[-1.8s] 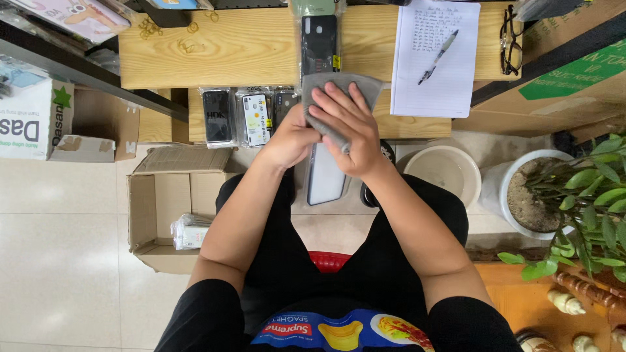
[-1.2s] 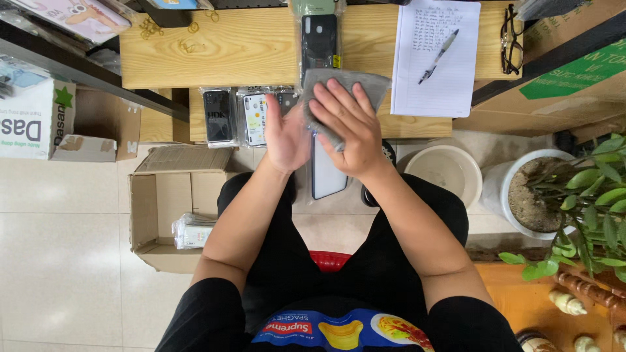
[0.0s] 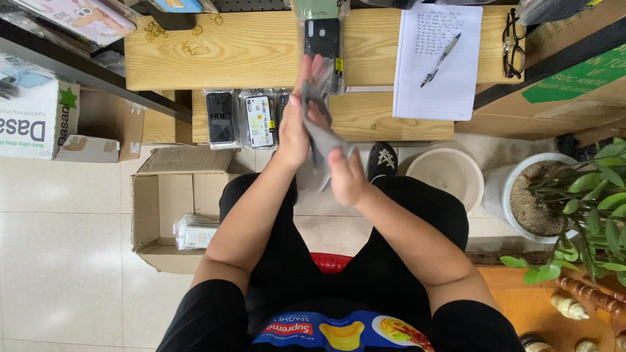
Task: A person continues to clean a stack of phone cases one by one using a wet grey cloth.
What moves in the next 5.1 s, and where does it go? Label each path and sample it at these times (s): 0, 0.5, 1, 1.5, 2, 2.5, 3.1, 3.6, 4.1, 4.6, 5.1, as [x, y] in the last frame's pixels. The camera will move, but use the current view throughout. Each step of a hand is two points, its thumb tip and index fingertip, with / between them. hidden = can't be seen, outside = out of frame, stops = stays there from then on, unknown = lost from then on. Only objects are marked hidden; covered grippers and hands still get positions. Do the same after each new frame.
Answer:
grey cleaning cloth: [323, 122] [346, 99] [345, 122] [364, 92] [316, 118] [316, 115] [342, 101] [304, 125] [353, 120] [361, 83] [316, 118]
blue patterned phone case with white inside, in zip bag: [316, 149] [331, 147] [327, 148] [316, 134] [315, 134] [314, 124] [333, 108] [284, 76] [269, 74] [338, 131] [303, 80]
left hand: [294, 101]/[306, 63] [318, 128]/[328, 83] [284, 109]/[322, 69] [256, 83]/[281, 47] [270, 88]/[291, 51] [256, 86]/[289, 50] [295, 99]/[334, 86] [251, 78]/[265, 57] [239, 74]/[240, 39] [324, 113]/[354, 102] [272, 82]/[289, 53]
right hand: [334, 153]/[313, 132] [344, 130]/[339, 90] [342, 113]/[339, 113] [367, 104]/[362, 87] [306, 165]/[292, 131] [290, 161]/[285, 129] [304, 148]/[301, 110] [287, 178]/[276, 147] [384, 105]/[383, 108] [329, 142]/[328, 93] [292, 171]/[281, 132]

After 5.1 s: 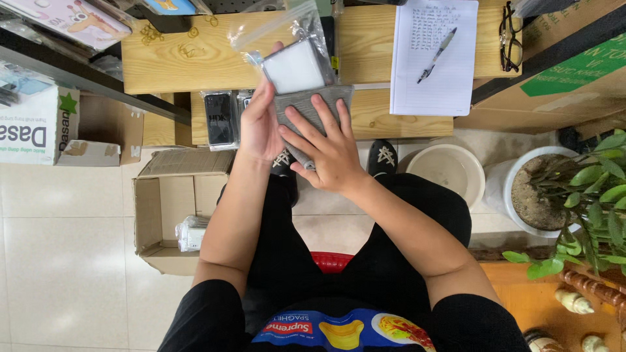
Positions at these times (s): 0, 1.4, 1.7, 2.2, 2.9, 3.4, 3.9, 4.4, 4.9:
grey cleaning cloth: [311, 117] [363, 89] [340, 109] [325, 121] [360, 113] [351, 90] [342, 89] [363, 103] [342, 121]
blue patterned phone case with white inside, in zip bag: [297, 80] [339, 128] [339, 107] [307, 85] [275, 65] [327, 84] [288, 74] [320, 89] [304, 92]
left hand: [267, 82]/[283, 54] [337, 127]/[348, 101] [322, 130]/[335, 90] [279, 83]/[287, 57] [234, 72]/[248, 51] [310, 100]/[333, 99] [244, 84]/[246, 50] [320, 106]/[317, 77] [278, 99]/[275, 68]
right hand: [289, 171]/[277, 132] [344, 144]/[332, 89] [320, 165]/[299, 120] [311, 170]/[293, 141] [400, 92]/[373, 96] [319, 132]/[330, 85] [329, 119]/[338, 85] [381, 122]/[369, 74] [343, 102]/[341, 94]

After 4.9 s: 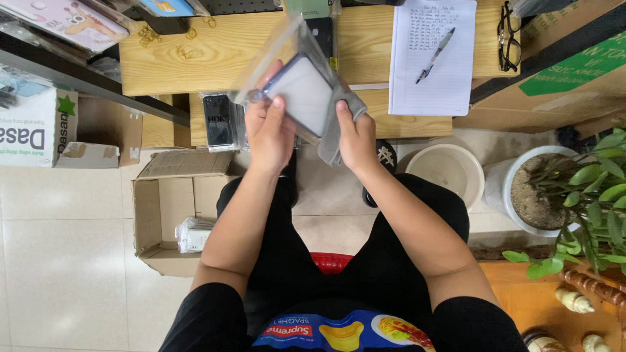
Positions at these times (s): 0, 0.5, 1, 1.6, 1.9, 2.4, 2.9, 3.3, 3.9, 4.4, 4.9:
grey cleaning cloth: [339, 122] [360, 83] [343, 84] [370, 77] [325, 100] [330, 96] [300, 124] [328, 126] [351, 109] [357, 106] [318, 133]
blue patterned phone case with white inside, in zip bag: [301, 94] [312, 107] [328, 125] [324, 124] [323, 109] [329, 82] [264, 57] [246, 57] [283, 69] [298, 85] [270, 72]
left hand: [276, 101]/[272, 70] [303, 102]/[299, 72] [328, 126]/[330, 93] [296, 96]/[320, 78] [293, 90]/[327, 83] [295, 96]/[332, 90] [233, 78]/[258, 58] [256, 88]/[240, 64] [297, 98]/[280, 80] [320, 115]/[309, 104] [291, 100]/[273, 91]
right hand: [341, 103]/[339, 95] [356, 127]/[346, 83] [339, 121]/[330, 92] [353, 136]/[346, 89] [301, 150]/[295, 109] [308, 141]/[301, 101] [298, 164]/[284, 138] [354, 105]/[337, 105] [393, 97]/[364, 85] [367, 101]/[353, 93] [320, 123]/[311, 125]

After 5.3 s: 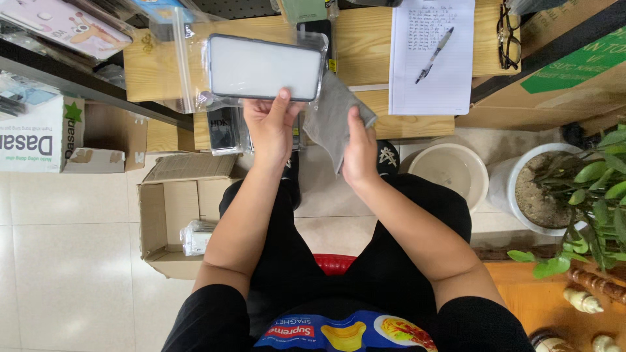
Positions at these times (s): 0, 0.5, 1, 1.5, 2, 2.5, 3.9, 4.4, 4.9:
grey cleaning cloth: [335, 117] [360, 99] [349, 99] [371, 77] [305, 121] [334, 111] [414, 81] [375, 104] [339, 112]
blue patterned phone case with white inside, in zip bag: [265, 68] [286, 79] [298, 93] [325, 106] [292, 69] [331, 82] [314, 58] [296, 52] [296, 52]
left hand: [286, 92]/[271, 85] [314, 104]/[311, 94] [330, 115]/[326, 103] [344, 134]/[341, 123] [284, 107]/[303, 72] [297, 122]/[335, 102] [296, 62]/[285, 39] [328, 78]/[324, 60] [323, 92]/[322, 93]
right hand: [354, 110]/[341, 111] [384, 108]/[366, 95] [348, 115]/[354, 83] [383, 74]/[370, 80] [309, 170]/[288, 138] [316, 164]/[309, 121] [456, 66]/[434, 55] [397, 86]/[392, 80] [363, 91]/[378, 107]

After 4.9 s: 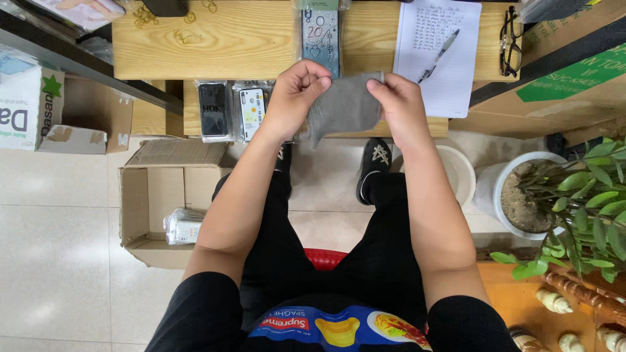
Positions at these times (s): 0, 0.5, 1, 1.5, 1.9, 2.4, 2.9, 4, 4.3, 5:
grey cleaning cloth: [344, 106] [331, 94] [347, 109] [369, 88] [396, 77] [389, 60] [389, 57] [418, 73] [412, 82] [380, 72]
translucent grey phone case with blue rim, in plastic bag: [282, 105] [282, 105] [282, 105] [282, 105] [282, 105] [280, 91] [322, 124] [374, 75] [373, 77] [368, 118]
left hand: [330, 83]/[328, 85] [307, 71]/[320, 65] [326, 91]/[317, 88] [315, 101]/[312, 111] [293, 117]/[285, 136] [281, 117]/[282, 128] [327, 141]/[325, 144] [361, 130]/[356, 97] [320, 112]/[362, 94] [364, 135]/[371, 86]
right hand: [370, 87]/[384, 103] [327, 124]/[341, 79] [378, 101]/[356, 93] [406, 72]/[386, 65] [435, 62]/[423, 54] [429, 44]/[428, 31] [417, 35]/[419, 40] [402, 61]/[393, 59] [395, 65]/[385, 73] [363, 123]/[360, 70]

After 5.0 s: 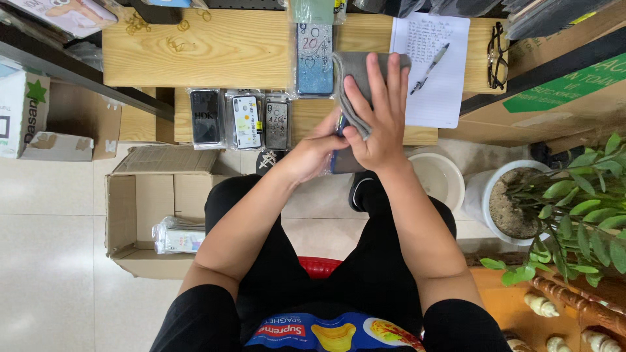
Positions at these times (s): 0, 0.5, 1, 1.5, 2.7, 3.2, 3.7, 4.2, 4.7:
grey cleaning cloth: [366, 86] [327, 112] [318, 139] [355, 98] [352, 120] [346, 117] [386, 96] [343, 120] [388, 94]
translucent grey phone case with blue rim, in plastic bag: [352, 137] [327, 86] [281, 71] [337, 141] [273, 72] [311, 98] [334, 116] [304, 95] [343, 127]
left hand: [351, 146]/[358, 98] [289, 98]/[330, 93] [253, 74]/[265, 52] [335, 122]/[352, 110] [249, 74]/[258, 53] [288, 94]/[297, 78] [311, 108]/[319, 89] [282, 88]/[291, 71] [323, 119]/[324, 95]
right hand: [349, 135]/[347, 83] [306, 164]/[297, 123] [339, 151]/[308, 127] [324, 145]/[333, 91] [387, 120]/[365, 106] [347, 144]/[336, 104] [417, 103]/[401, 82] [347, 136]/[337, 102] [395, 98]/[398, 87]

